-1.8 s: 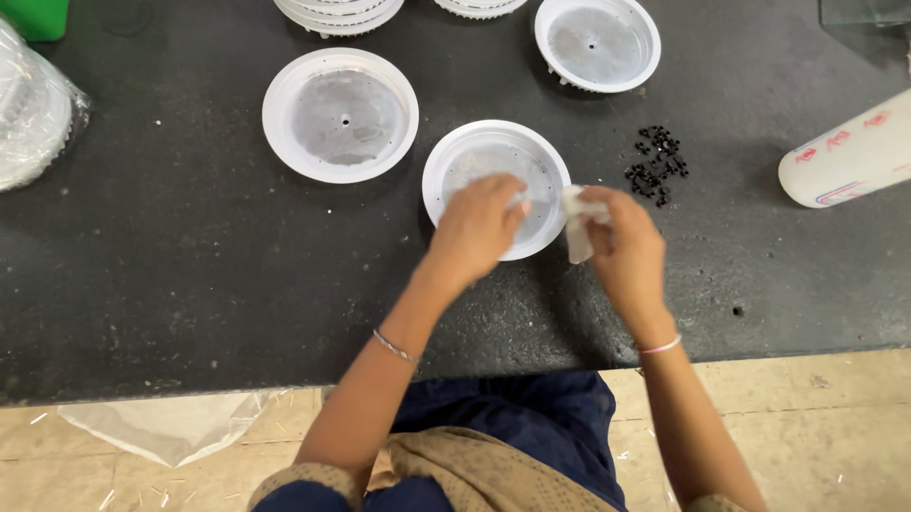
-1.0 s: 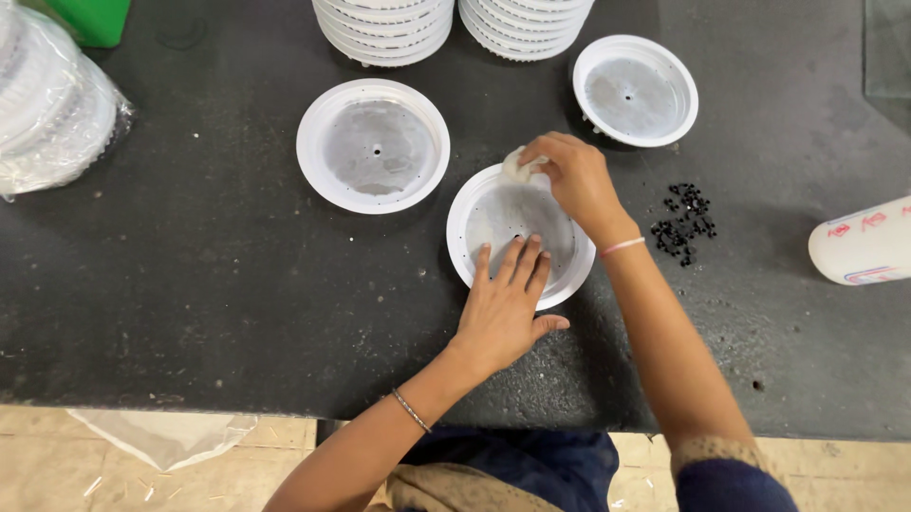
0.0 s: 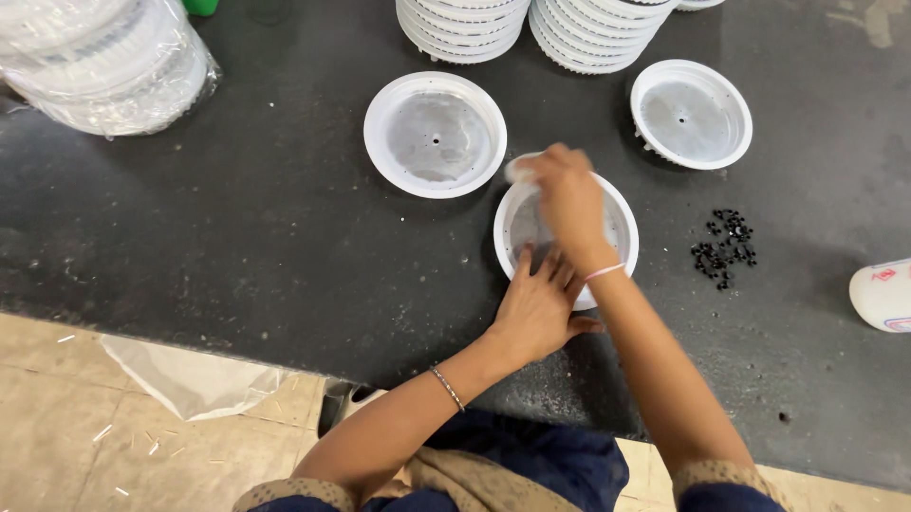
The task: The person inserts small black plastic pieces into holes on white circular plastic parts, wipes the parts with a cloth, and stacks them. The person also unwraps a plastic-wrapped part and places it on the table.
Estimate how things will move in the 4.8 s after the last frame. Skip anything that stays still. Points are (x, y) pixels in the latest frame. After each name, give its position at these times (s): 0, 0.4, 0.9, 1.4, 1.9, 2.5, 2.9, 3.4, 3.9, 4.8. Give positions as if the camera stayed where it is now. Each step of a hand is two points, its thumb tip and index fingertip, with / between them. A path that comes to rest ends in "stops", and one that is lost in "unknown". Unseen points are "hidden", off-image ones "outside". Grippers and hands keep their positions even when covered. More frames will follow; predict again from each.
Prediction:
white cloth rag: (521, 168) (484, 250) (553, 272) (622, 294) (590, 219) (497, 197) (494, 198) (587, 157) (623, 302) (543, 276)
white circular plastic part: (565, 238) (565, 233) (568, 236) (563, 233) (565, 234) (576, 234) (573, 235) (566, 235) (572, 233) (590, 166)
white circular plastic part: (434, 135) (434, 135) (434, 135) (434, 135) (434, 135) (434, 135) (434, 135) (434, 135) (434, 135) (400, 272)
left hand: (592, 328)/(578, 266) (589, 333)/(596, 278) (560, 269)/(548, 260) (590, 235)/(582, 233) (625, 330)/(604, 255) (606, 303)/(605, 250) (610, 314)/(608, 254) (621, 327)/(605, 250) (544, 234)/(541, 202) (477, 347)/(434, 288)
right hand: (542, 184)/(520, 171) (505, 262)/(485, 254) (513, 277)/(498, 263) (644, 307)/(622, 294) (604, 234)/(595, 214) (515, 209)/(503, 199) (518, 206)/(507, 194) (585, 160)/(597, 153) (615, 289)/(613, 274) (546, 268)/(544, 254)

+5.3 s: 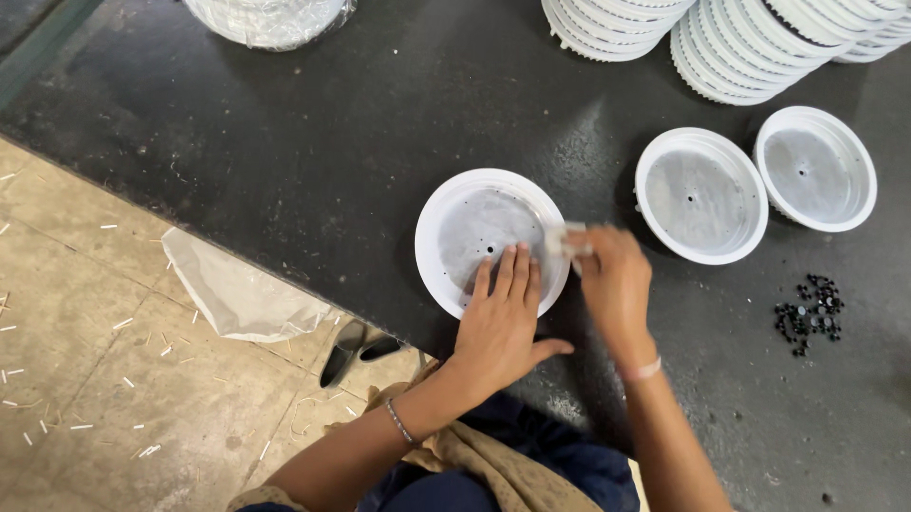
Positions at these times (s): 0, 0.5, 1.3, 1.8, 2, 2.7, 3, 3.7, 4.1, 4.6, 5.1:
white cloth rag: (565, 242) (562, 260) (402, 263) (421, 296) (424, 294) (575, 287) (671, 298) (899, 403) (882, 380) (899, 393) (899, 393)
white circular plastic part: (491, 246) (490, 238) (490, 236) (493, 244) (493, 244) (497, 232) (501, 234) (454, 128) stops
left hand: (568, 349)/(531, 261) (564, 331)/(529, 250) (540, 300)/(527, 245) (501, 420)/(498, 371) (428, 215)/(445, 205) (530, 222)/(521, 159) (508, 206)/(508, 164) (612, 317)/(617, 304) (626, 206)/(625, 181) (614, 155)/(615, 143) (579, 126)/(593, 128)
right hand: (578, 252)/(569, 240) (572, 265)/(570, 254) (433, 265)/(405, 267) (444, 299)/(419, 301) (445, 302)/(421, 303) (615, 289)/(575, 284) (700, 310)/(676, 294) (901, 400)/outside (889, 370)/outside (654, 237)/(694, 207) (645, 222)/(662, 196)

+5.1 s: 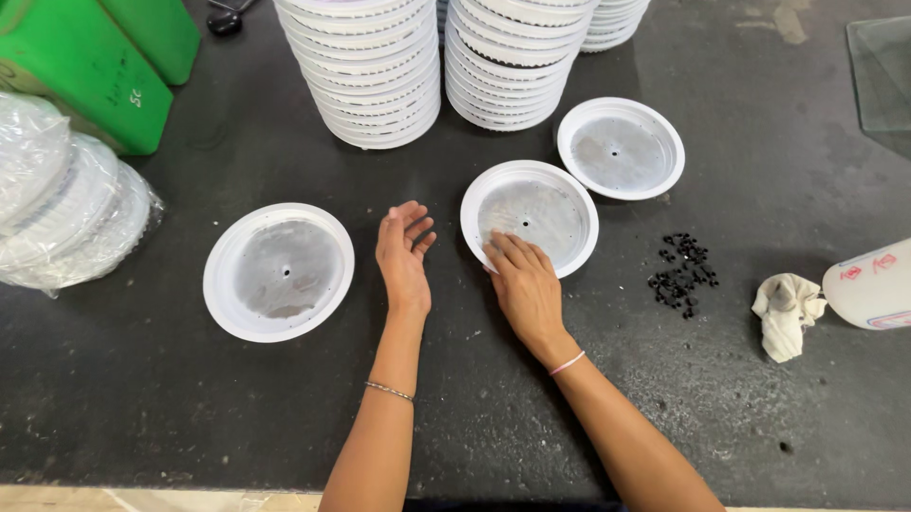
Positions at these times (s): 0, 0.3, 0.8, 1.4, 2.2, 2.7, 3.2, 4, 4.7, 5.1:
white circular plastic part: (528, 219) (505, 213) (483, 260) (487, 259) (498, 258) (500, 258) (500, 255) (504, 253) (504, 255) (519, 262)
small black plastic piece: hidden hidden hidden (680, 240) (498, 252) (496, 253) (505, 250) (515, 252) (508, 254) (513, 264)
left hand: (391, 216)/(412, 207) (377, 213)/(410, 199) (402, 211)/(449, 214) (410, 215)/(448, 215) (425, 214)/(456, 216) (426, 214)/(455, 215) (455, 223)/(458, 212) (456, 221)/(462, 204) (438, 220)/(455, 204) (397, 228)/(420, 187)
right hand: (488, 268)/(488, 241) (537, 249)/(535, 228) (578, 236)/(584, 228) (676, 246)/(680, 230) (508, 258)/(500, 244) (507, 257)/(498, 245) (538, 235)/(558, 204) (515, 255)/(562, 199) (546, 227)/(576, 193) (659, 223)/(639, 174)

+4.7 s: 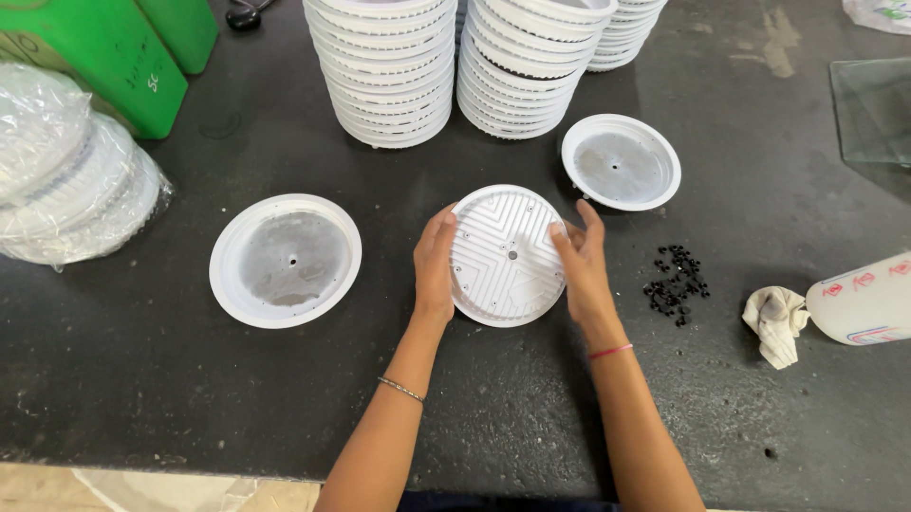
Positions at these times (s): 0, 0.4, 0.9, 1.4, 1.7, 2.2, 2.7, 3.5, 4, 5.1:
white circular plastic part: (508, 256) (525, 261) (496, 277) (544, 220) (644, 151) (629, 150) stops
white circular plastic part: (286, 260) (286, 260) (286, 260) (286, 260) (286, 260) (286, 260) (286, 261) (548, 277) (551, 274) (536, 258)
small black plastic piece: (512, 255) (520, 261) (493, 277) (540, 219) (637, 157) (624, 157) (618, 161) stops
left hand: (448, 217)/(463, 204) (411, 220)/(431, 184) (397, 210)/(428, 186) (381, 206)/(417, 187) (365, 202)/(405, 183) (383, 205)/(360, 189) (400, 222)/(371, 203) (425, 220)/(427, 211) (483, 240)/(471, 218) (430, 230)/(466, 204)
right hand: (550, 230)/(579, 201) (661, 228)/(641, 183) (570, 234)/(535, 246) (614, 223)/(591, 222) (656, 179)/(650, 184) (653, 171)/(638, 174) (624, 217)/(616, 208) (633, 241)/(624, 235) (629, 238)/(613, 230) (665, 238)/(610, 214)

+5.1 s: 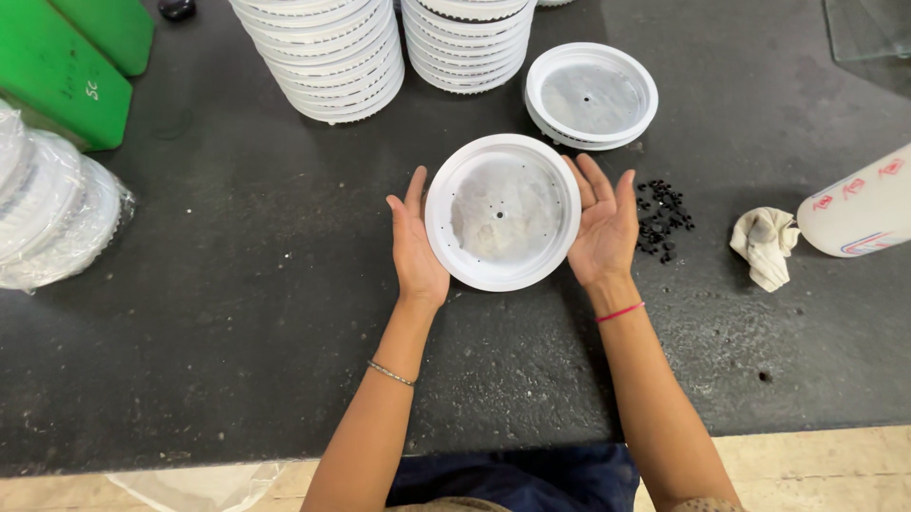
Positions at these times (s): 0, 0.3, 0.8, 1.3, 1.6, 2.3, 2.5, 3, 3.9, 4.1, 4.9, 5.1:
white circular plastic part: (503, 213) (516, 215) (522, 257) (511, 270) (508, 271) (507, 269) (490, 249) (476, 234) (480, 233) (480, 232) (473, 234) (472, 234)
small black plastic piece: hidden hidden hidden hidden hidden hidden hidden hidden (641, 203) (641, 204) (510, 214) (514, 216)
left hand: (389, 200)/(428, 168) (398, 204)/(433, 168) (397, 201)/(444, 169) (380, 196)/(433, 166) (379, 194)/(433, 167) (469, 220)/(441, 182) (456, 213)/(414, 180) (412, 200)/(394, 187) (413, 199)/(402, 187) (416, 198)/(404, 186) (413, 191)/(407, 184) (411, 190)/(408, 184)
right hand: (635, 173)/(579, 156) (669, 179)/(608, 154) (673, 178)/(614, 148) (627, 176)/(586, 149) (617, 174)/(573, 152) (595, 176)/(565, 163) (579, 183)/(582, 168) (644, 199)/(651, 190) (640, 207)/(651, 197) (642, 207)/(653, 197) (515, 209)/(512, 201) (523, 213)/(518, 202)

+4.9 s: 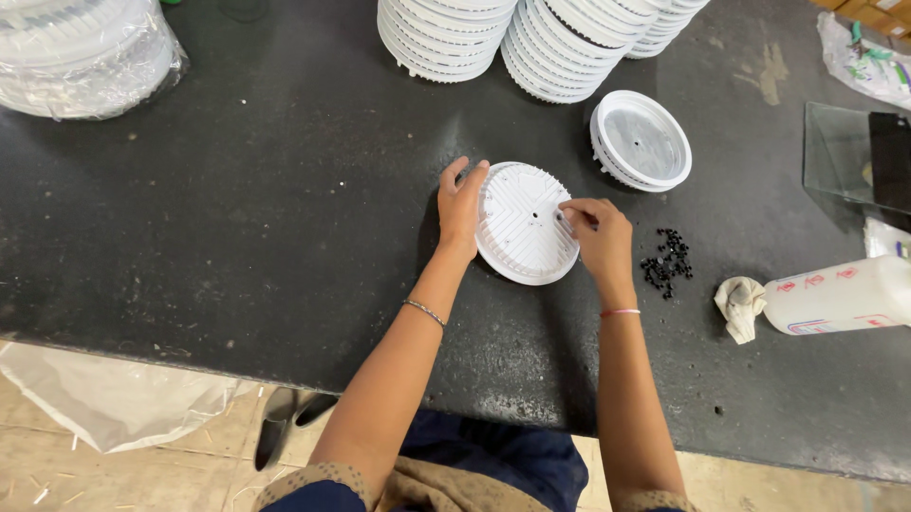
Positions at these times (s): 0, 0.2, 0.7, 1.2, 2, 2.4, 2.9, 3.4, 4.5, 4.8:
small black plastic piece: (561, 216) (563, 219) (563, 221) (563, 229) (561, 221) (537, 213) stops
right hand: (567, 213)/(566, 205) (573, 219)/(571, 208) (569, 227)/(568, 214) (570, 234)/(572, 222) (562, 229)/(560, 214) (543, 221)/(540, 205) (542, 222)/(536, 206) (540, 223)/(535, 206) (539, 217)/(566, 169) (537, 216)/(559, 168)

